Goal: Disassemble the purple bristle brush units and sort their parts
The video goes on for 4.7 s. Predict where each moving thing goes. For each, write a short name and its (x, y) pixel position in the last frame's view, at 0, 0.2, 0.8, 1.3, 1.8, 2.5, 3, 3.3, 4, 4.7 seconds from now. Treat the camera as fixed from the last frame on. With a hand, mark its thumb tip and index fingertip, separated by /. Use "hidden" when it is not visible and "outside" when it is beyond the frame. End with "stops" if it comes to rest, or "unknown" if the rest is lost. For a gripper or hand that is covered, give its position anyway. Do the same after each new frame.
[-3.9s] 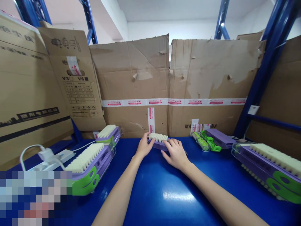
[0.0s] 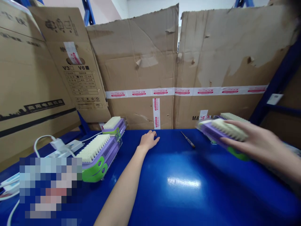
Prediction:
purple bristle brush body: (225, 133) (178, 135) (169, 135) (170, 136) (168, 138) (166, 139) (165, 139) (164, 139) (160, 133) (165, 134)
green plastic end cap: (239, 153) (187, 147) (180, 141) (179, 143) (177, 145) (174, 147) (173, 147) (178, 146) (180, 138) (186, 138)
clear plastic end cap: (204, 125) (166, 131) (158, 134) (156, 135) hidden hidden hidden hidden hidden (153, 134)
left hand: (159, 137)/(156, 136) (158, 134)/(155, 133) (165, 140)/(161, 129) (161, 145)/(160, 128) (168, 145)/(163, 129) (166, 145)/(161, 130) (164, 144)/(158, 131) (164, 144)/(157, 131) (161, 138)/(152, 126) (159, 143)/(156, 128)
right hand: (224, 138)/(226, 123) (179, 137)/(178, 125) (176, 141)/(175, 126) (174, 144)/(176, 126) (174, 147)/(172, 129) (173, 147)/(171, 129) (172, 147)/(170, 130) (178, 149)/(171, 133) (177, 138)/(179, 126) (173, 141)/(174, 128)

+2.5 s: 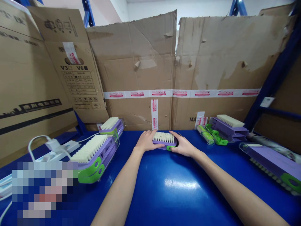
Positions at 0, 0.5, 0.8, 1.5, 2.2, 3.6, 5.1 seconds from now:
purple bristle brush body: (164, 140) (162, 140) (162, 141) (158, 134) (163, 135) (163, 135) (166, 136)
green plastic end cap: (170, 148) (169, 147) (173, 147) (176, 138) (181, 139) stops
clear plastic end cap: hidden hidden hidden hidden (150, 136) (148, 136) (141, 133)
left hand: (163, 146)/(158, 131) (161, 145)/(156, 132) (161, 145)/(155, 132) (158, 139)/(150, 127) (156, 145)/(153, 130) (151, 134)/(153, 130) (164, 144)/(162, 129)
right hand: (170, 148)/(168, 131) (169, 148)/(168, 132) (175, 150)/(168, 134) (174, 139)/(176, 128) (170, 143)/(171, 129) (168, 140)/(171, 129) (186, 135)/(188, 131)

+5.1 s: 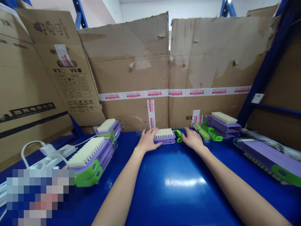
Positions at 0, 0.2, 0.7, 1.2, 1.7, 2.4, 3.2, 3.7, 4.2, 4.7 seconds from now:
green plastic end cap: (178, 136) (178, 136) (178, 136) (179, 136) (177, 136) (174, 154) (184, 154) (186, 155) (224, 148) (221, 143)
right hand: (183, 133)/(185, 129) (183, 133)/(183, 131) (185, 132)/(184, 130) (183, 131)/(184, 134) (175, 139)/(178, 134) (174, 146)/(174, 143) (196, 158)/(191, 156) (190, 159)/(184, 155) (228, 153)/(230, 156) (224, 148)/(226, 150)

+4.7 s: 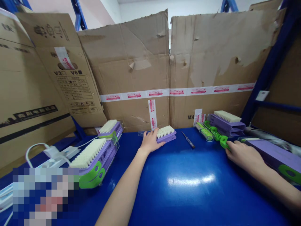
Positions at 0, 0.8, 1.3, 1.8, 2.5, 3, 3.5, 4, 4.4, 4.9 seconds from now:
green plastic end cap: (224, 143) (223, 140) (224, 139) (223, 139) (230, 146) stops
small screwdriver: (188, 140) (188, 140) (188, 140) (188, 140) (185, 134) (182, 129) (176, 134) (182, 134) stops
small white insert block: hidden hidden hidden hidden hidden (157, 139) (163, 140) (166, 141) (167, 141) (169, 140)
left hand: (165, 143)/(159, 129) (165, 143)/(159, 129) (165, 143)/(159, 129) (165, 143)/(159, 129) (163, 142)/(158, 128) (164, 142)/(158, 128) (168, 144)/(160, 130) (167, 144)/(164, 133) (168, 144)/(167, 138) (168, 144)/(169, 137)
right hand: (228, 147)/(230, 149) (229, 144)/(228, 144) (227, 145)/(225, 146) (227, 146)/(222, 145) (181, 136)/(182, 130) (184, 132)/(181, 128) (178, 133)/(175, 132) (183, 128)/(180, 123) (183, 129)/(180, 124) (180, 129)/(177, 126)

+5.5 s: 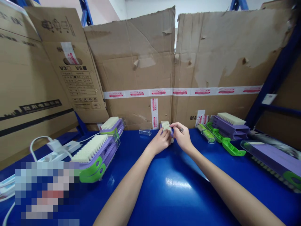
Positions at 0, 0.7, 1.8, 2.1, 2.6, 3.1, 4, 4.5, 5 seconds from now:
purple bristle brush body: (166, 128) (165, 127) (166, 128) (168, 129) (170, 132) (173, 132) (174, 135) (175, 134) (180, 132)
small screwdriver: (179, 129) (174, 125) (176, 124) (176, 124) (175, 123) (178, 123) (176, 123) (185, 122) (192, 139)
small white insert block: (172, 140) hidden (171, 141) (172, 142) (173, 142) (174, 141) (173, 142) (172, 142) (164, 138)
left hand: (171, 142)/(171, 137) (170, 141)/(173, 139) (174, 141)/(164, 135) (175, 142)/(166, 136) (176, 144)/(169, 136) (177, 146)/(170, 134) (176, 146)/(171, 133) (174, 147)/(175, 137) (169, 139)/(160, 138)
right hand: (174, 127)/(170, 128) (172, 125)/(168, 126) (174, 125)/(171, 125) (175, 125)/(171, 125) (174, 123)/(171, 121) (177, 122)/(174, 121) (175, 122)/(173, 120) (180, 119)/(182, 119) (186, 124)/(186, 123)

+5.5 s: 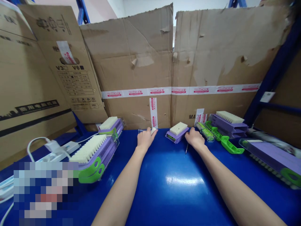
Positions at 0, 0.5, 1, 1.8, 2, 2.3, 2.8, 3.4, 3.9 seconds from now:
small white insert block: (153, 131) (159, 136) (156, 141) (161, 135) (161, 137) (161, 137) (162, 139) (154, 133) hidden
left hand: (157, 130)/(150, 132) (159, 133)/(155, 134) (151, 133)/(148, 129) (163, 141)/(162, 133) (161, 140)/(162, 132) (162, 141)/(162, 131) (166, 142)/(161, 130) (156, 133)/(149, 133) (165, 136)/(162, 133)
right hand: (188, 133)/(190, 133) (183, 127)/(182, 125) (161, 144)/(156, 138) (163, 137)/(163, 133) (163, 137)/(162, 137) (164, 138)/(162, 137) (167, 132)/(167, 134) (184, 128)/(186, 125) (184, 128)/(187, 123)

